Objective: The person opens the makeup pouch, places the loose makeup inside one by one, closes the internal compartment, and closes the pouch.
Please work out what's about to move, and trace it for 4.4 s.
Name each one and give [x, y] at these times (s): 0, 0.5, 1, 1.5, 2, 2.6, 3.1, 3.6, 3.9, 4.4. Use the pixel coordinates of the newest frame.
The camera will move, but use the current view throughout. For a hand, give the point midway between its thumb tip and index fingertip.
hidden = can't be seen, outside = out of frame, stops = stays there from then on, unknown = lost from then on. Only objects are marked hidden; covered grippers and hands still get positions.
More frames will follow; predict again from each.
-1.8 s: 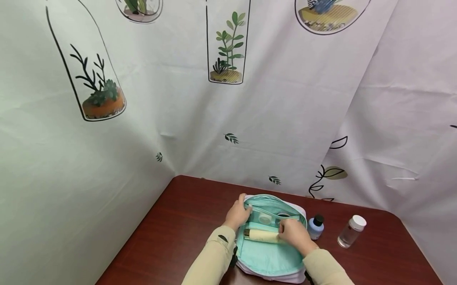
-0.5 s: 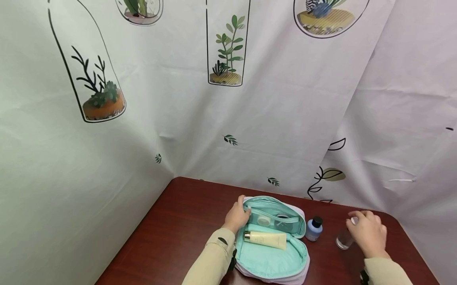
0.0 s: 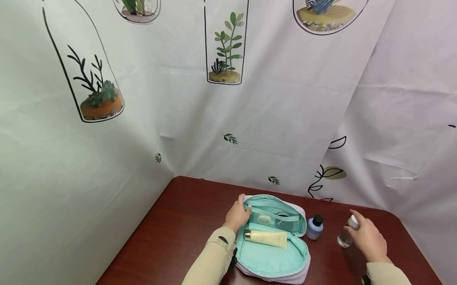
clear bottle with white cap: [348, 232] [339, 231] [282, 234] [257, 247] [256, 249] [265, 245] stops
blue bottle with black cap: [315, 227] [315, 227] [315, 227] [315, 227] [315, 227] [315, 227] [314, 228] [315, 230] [314, 237] [275, 253]
right hand: [350, 222] [334, 215] [287, 231] [266, 252] [266, 255] [309, 207] [314, 223] [316, 227] [313, 230] [279, 245]

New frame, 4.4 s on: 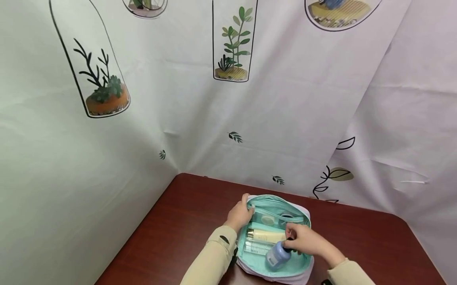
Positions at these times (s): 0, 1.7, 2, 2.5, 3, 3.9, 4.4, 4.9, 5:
blue bottle with black cap: [279, 254] [272, 265] stops
right hand: [283, 246] [309, 219] stops

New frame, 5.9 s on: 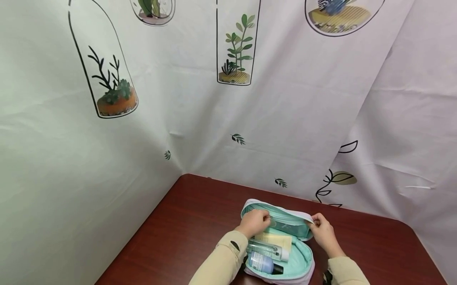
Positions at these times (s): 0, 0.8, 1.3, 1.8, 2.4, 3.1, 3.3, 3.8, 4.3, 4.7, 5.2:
left hand: [264, 224] [250, 219] [242, 213] [241, 212] [240, 211] [236, 235] [251, 219] [252, 222] [255, 226] [254, 223] [252, 220]
right hand: [309, 225] [309, 225] [309, 225] [306, 230] [311, 232] [307, 252] [310, 240] unknown

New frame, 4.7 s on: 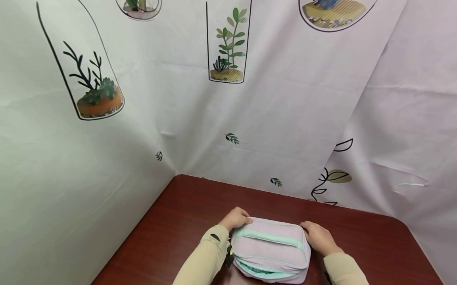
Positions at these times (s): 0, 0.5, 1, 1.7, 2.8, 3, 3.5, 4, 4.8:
lilac makeup pouch with mint lining: [271, 249] [271, 245] [270, 243] [271, 240] [270, 241] [269, 241] [264, 242] [266, 246] [269, 246]
left hand: [249, 224] [247, 221] [244, 219] [243, 218] [243, 218] [242, 219] [234, 233] [247, 243] [265, 237]
right hand: [299, 233] [304, 233] [306, 232] [310, 233] [306, 260] [303, 258] [299, 240] [290, 226] [290, 225]

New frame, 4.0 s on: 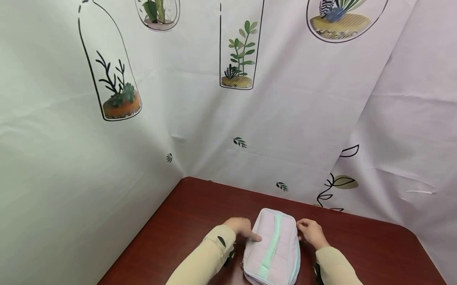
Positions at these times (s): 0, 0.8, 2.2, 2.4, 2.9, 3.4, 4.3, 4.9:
lilac makeup pouch with mint lining: [272, 248] [275, 249] [275, 249] [274, 249] [276, 240] [276, 237] [279, 234] [279, 233]
left hand: [253, 243] [271, 239] [269, 237] [269, 235] [269, 225] [275, 241] [277, 237] [281, 237]
right hand: [296, 230] [295, 229] [303, 247] [303, 250] [301, 244] [297, 234] [304, 240] [308, 251]

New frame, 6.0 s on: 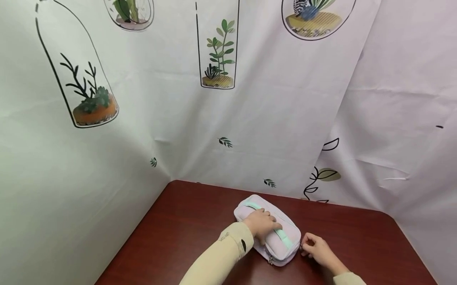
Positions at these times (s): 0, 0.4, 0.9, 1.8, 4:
left hand: [271, 240] [268, 239] [270, 236] [276, 241] [239, 210]
right hand: [302, 250] [301, 244] [300, 243] [297, 252] [287, 259]

